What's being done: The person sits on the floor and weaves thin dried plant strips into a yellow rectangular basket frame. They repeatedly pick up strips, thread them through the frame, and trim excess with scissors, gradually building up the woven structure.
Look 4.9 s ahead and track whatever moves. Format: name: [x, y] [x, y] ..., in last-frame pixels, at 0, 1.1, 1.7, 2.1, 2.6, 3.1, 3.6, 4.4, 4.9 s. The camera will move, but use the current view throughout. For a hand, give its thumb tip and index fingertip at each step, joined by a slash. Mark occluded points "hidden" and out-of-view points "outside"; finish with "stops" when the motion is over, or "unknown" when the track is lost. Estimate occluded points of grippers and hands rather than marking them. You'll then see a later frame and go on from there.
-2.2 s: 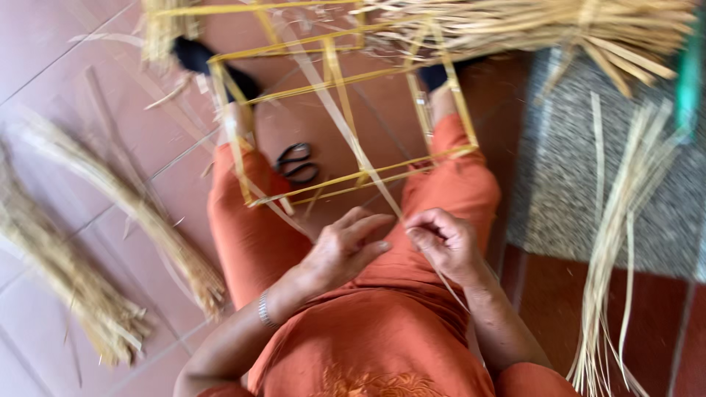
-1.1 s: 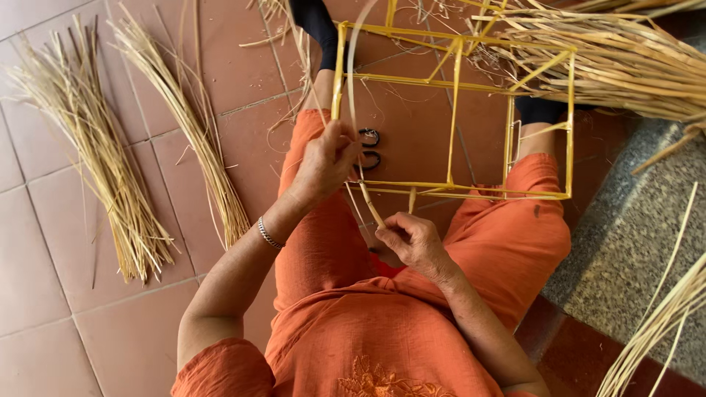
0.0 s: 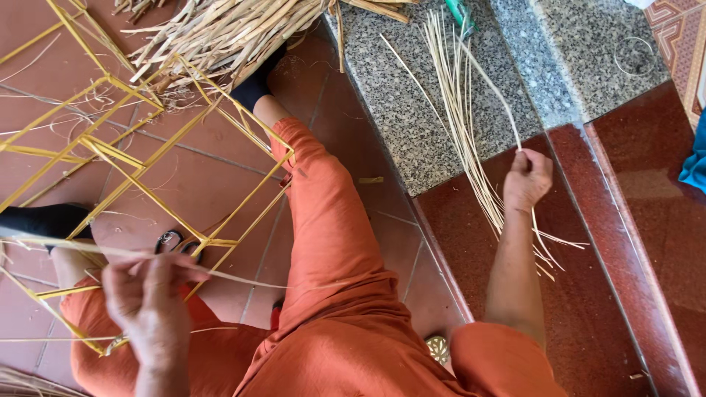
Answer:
yellow rectangular basket frame: [138, 182] [138, 182] [138, 182] [138, 182] [177, 198] [176, 199] [144, 221] [149, 212] [163, 210]
thick flat dried weaving strip: hidden hidden hidden [200, 296] [200, 296] [200, 296] [182, 346] [126, 326] [143, 374]
thin pale dried strip: [143, 256] [175, 263] outside outside [98, 265] outside [38, 321] [74, 316] [97, 314]
thin pale dried strip: [516, 138] [475, 174] hidden hidden hidden hidden hidden hidden hidden
left hand: [163, 259]/[152, 256] [182, 271]/[169, 251] outside outside [113, 313]/[108, 312] outside [90, 332]/[91, 330] [147, 331]/[143, 331] [171, 325]/[150, 327]
right hand: [517, 149]/[518, 148] [470, 172]/[467, 164] [389, 188]/[390, 186] [204, 342]/[172, 317] [190, 314]/[187, 311] [180, 312]/[157, 303] [201, 335]/[209, 328] [136, 320]/[144, 318] [178, 361]/[176, 346]

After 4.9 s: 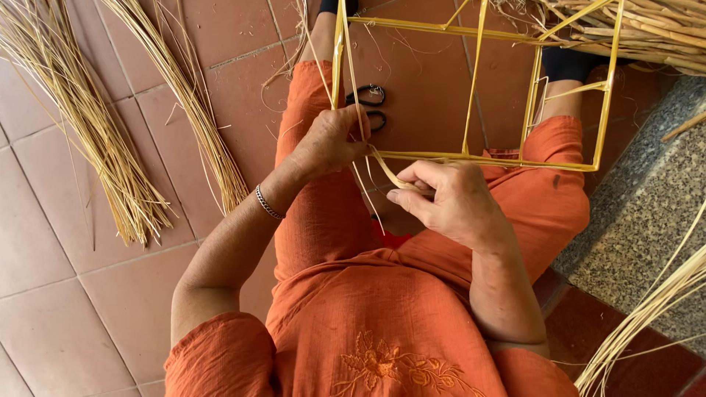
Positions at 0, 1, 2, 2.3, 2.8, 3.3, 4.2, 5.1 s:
thick flat dried weaving strip: [403, 185] [442, 115] [428, 65] [390, 97] [383, 181] [438, 129] [381, 183] [386, 181]
thin pale dried strip: [353, 83] [344, 63] [338, 74] [338, 73] [314, 76] [357, 68] [342, 66] [345, 61]
left hand: [372, 151]/[362, 135] [364, 153]/[369, 142] [366, 154]/[366, 146] [366, 153]/[364, 155] [369, 144]/[370, 143] [375, 159]/[375, 141] [365, 157]/[373, 133] [359, 161]/[371, 125]
right hand: [395, 195]/[404, 184] [451, 146]/[465, 129] [370, 165]/[370, 159] [366, 170]/[372, 163] [374, 180]/[378, 182] [415, 127]/[433, 131] [378, 186]/[377, 179] [380, 188]/[382, 181]

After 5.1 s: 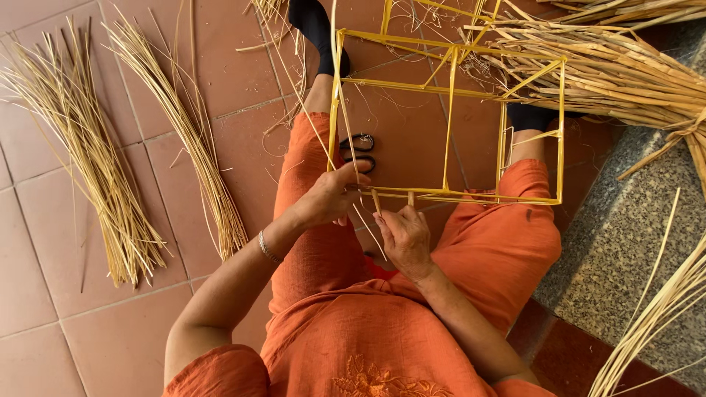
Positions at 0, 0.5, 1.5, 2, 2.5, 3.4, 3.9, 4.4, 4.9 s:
yellow rectangular basket frame: [449, 115] [453, 112] [471, 119] [470, 117] [482, 119] [451, 114] [452, 118] [467, 114] [471, 104]
thick flat dried weaving strip: [381, 213] [394, 213] [388, 195] [388, 195] [388, 195] [388, 195] [387, 202] [387, 210] [428, 160]
thin pale dried strip: [344, 110] [334, 108] [317, 144] [318, 144] [322, 135] [336, 121] stops
thin pale dried strip: hidden hidden hidden [620, 358] [666, 340] [310, 203] [239, 163] [385, 106] [382, 106]
left hand: [357, 194]/[366, 163] [340, 186]/[345, 176] [371, 190]/[362, 186] [363, 188]/[365, 170] [372, 186]/[380, 171] [317, 209]/[328, 205] [316, 170]/[323, 165] [382, 172]/[380, 166] [388, 172]/[381, 167]
right hand: [376, 219]/[377, 212] [389, 216]/[395, 210] [595, 326]/[606, 327] [599, 352]/[611, 357] [648, 354]/[660, 356] [369, 249]/[362, 243] [368, 190]/[366, 188] [386, 221]/[389, 215] [399, 151]/[411, 144]

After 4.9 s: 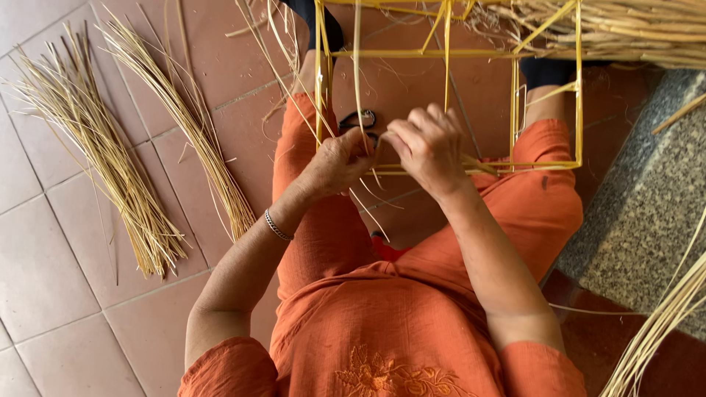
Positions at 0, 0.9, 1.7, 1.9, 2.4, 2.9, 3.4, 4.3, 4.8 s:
yellow rectangular basket frame: [447, 79] [443, 90] [441, 94] [443, 94] [438, 94] [432, 88] [430, 117] [406, 85] [415, 83]
thick flat dried weaving strip: [414, 143] [374, 117] [372, 191] [371, 191] [375, 196] [370, 191] [398, 245] [396, 240] [369, 199]
thin pale dried strip: [359, 88] [338, 111] [335, 125] [337, 117] [335, 120] [322, 107] [349, 119] [321, 110] [318, 116]
left hand: [372, 160]/[366, 154] [368, 175]/[366, 169] [359, 184]/[369, 168] [361, 185]/[368, 169] [365, 188]/[368, 176] [362, 175]/[365, 174] [378, 187]/[380, 182] [355, 166]/[362, 164] [346, 163]/[361, 166]
right hand: [381, 136]/[393, 128] [376, 204]/[383, 205] [366, 193]/[367, 190] [367, 192]/[368, 192] [383, 189]/[382, 186] [373, 194]/[369, 194] [386, 208]/[377, 202] [472, 315]/[465, 322] [372, 202]/[374, 199]

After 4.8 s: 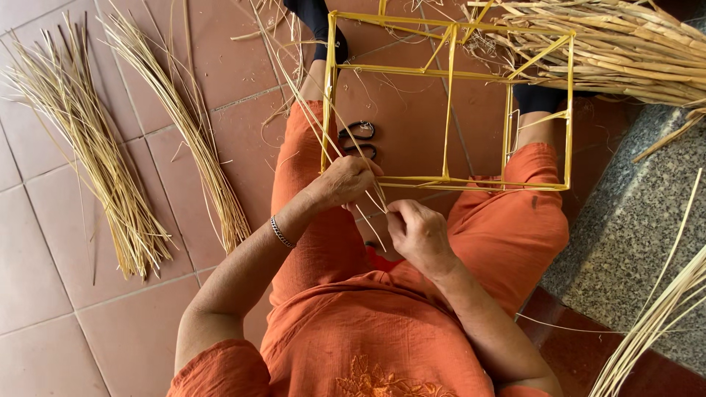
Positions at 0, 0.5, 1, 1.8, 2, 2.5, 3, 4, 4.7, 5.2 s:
yellow rectangular basket frame: [449, 101] [449, 95] [450, 99] [447, 100] [448, 105] [455, 109] [452, 107] [466, 97] [469, 94] [469, 90]
thick flat dried weaving strip: [387, 210] [428, 154] [422, 173] [417, 181] [398, 200] [403, 195] [415, 156] [362, 211] stops
thin pale dried strip: [342, 124] [370, 99] [375, 101] [388, 102] [388, 100] [349, 116] [342, 119] [344, 111] [345, 104] [346, 103]
thin pale dried strip: hidden hidden hidden hidden hidden hidden hidden [629, 339] [654, 350] [656, 390]
left hand: [365, 172]/[378, 176] [380, 179]/[380, 161] [376, 181]/[378, 178] [380, 185]/[383, 178] [382, 187]/[384, 179] [367, 188]/[368, 174] [375, 193]/[386, 182] [386, 163]/[388, 159] stops
right hand: [390, 212]/[393, 210] [403, 147]/[421, 149] [385, 203]/[396, 192] [410, 163]/[420, 162] [390, 202]/[399, 201] [403, 197]/[406, 200] [415, 169]/[421, 172] [616, 333]/[631, 337] [649, 359]/[652, 362] [676, 383]/[677, 377]

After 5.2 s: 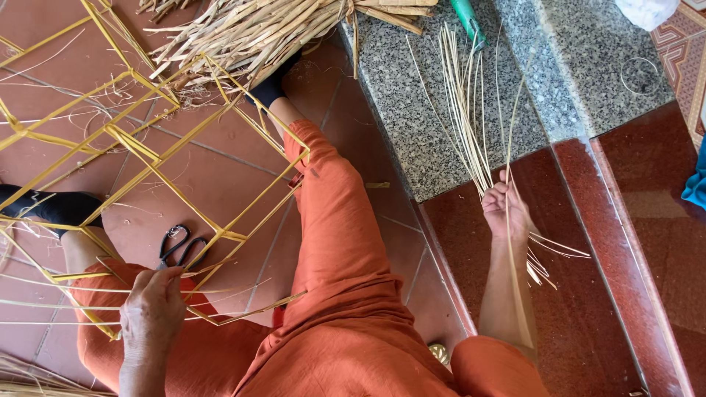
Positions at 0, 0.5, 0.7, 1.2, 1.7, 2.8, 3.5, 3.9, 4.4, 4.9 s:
yellow rectangular basket frame: [157, 179] [136, 208] [136, 208] [136, 208] [143, 213] [133, 204] [143, 203] [143, 202] [148, 212] [136, 212]
thick flat dried weaving strip: [210, 320] [242, 322] [242, 322] [242, 322] [204, 296] [147, 262] [144, 257] [204, 296] [211, 303] [195, 309]
thin pale dried strip: [72, 288] [64, 310] stops
thin pale dried strip: [507, 193] [411, 177] [224, 223] outside [77, 264] [94, 265] [110, 262] [107, 253] [99, 246] [92, 261]
left hand: [176, 276]/[177, 271] [197, 277]/[200, 260] [268, 281]/[261, 260] outside [70, 273]/[77, 276] [185, 275]/[168, 273] [190, 276]/[188, 269] [198, 276]/[195, 273] [197, 280]/[197, 275] [202, 286]/[180, 269]
right hand: [510, 177]/[506, 173] [423, 200]/[408, 189] [310, 263]/[298, 266] [222, 282]/[209, 270] [214, 292]/[218, 291] [157, 236]/[160, 249] [217, 281]/[211, 284] [213, 285]/[208, 283] [212, 282]/[215, 288] [205, 304]/[208, 296]

